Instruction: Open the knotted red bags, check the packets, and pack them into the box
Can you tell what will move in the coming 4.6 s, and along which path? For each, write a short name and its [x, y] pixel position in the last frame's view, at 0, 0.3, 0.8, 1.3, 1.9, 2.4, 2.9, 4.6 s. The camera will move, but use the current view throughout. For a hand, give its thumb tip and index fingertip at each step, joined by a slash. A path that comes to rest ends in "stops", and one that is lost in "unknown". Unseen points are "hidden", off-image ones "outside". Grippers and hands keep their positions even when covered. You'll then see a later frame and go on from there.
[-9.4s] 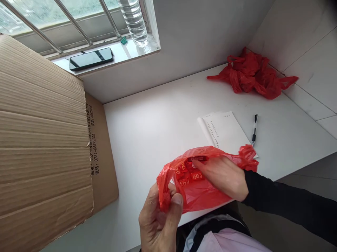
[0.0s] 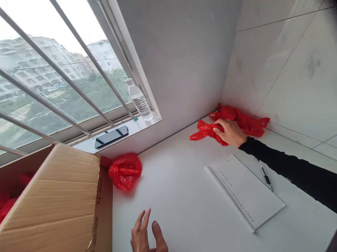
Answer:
red plastic bag of packets: [212, 132] [206, 227] outside outside outside outside outside outside
right hand: [215, 128]/[214, 126] [212, 194]/[208, 194] [233, 232]/[225, 234] outside outside/[236, 238] outside/[269, 241] outside outside

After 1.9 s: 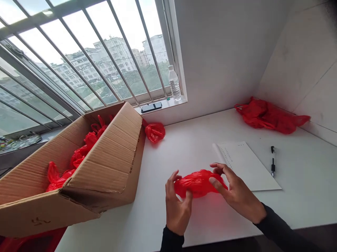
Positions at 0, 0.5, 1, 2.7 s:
red plastic bag of packets: [199, 183] [197, 178] [189, 179] [191, 181]
left hand: [186, 186]/[181, 175] [172, 183]/[172, 181] unknown
right hand: [213, 178]/[211, 170] [233, 178]/[232, 175] [213, 190]/[208, 196] [214, 192]/[206, 193]

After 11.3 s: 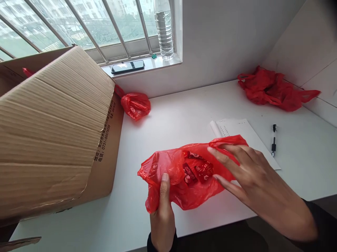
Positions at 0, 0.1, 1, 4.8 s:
red plastic bag of packets: [191, 174] [189, 172] [200, 180] [162, 137]
left hand: [163, 178]/[162, 169] [163, 178]/[155, 166] [178, 179]/[173, 175] [198, 136]/[193, 142]
right hand: [222, 170]/[209, 149] [222, 162]/[212, 141] [227, 151]/[224, 150] [161, 131]/[150, 128]

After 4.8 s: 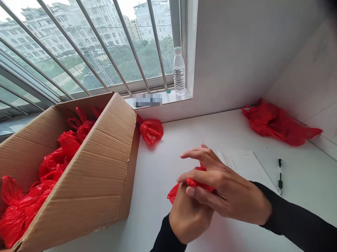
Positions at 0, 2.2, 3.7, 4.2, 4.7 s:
red plastic bag of packets: [191, 186] hidden hidden hidden [68, 131]

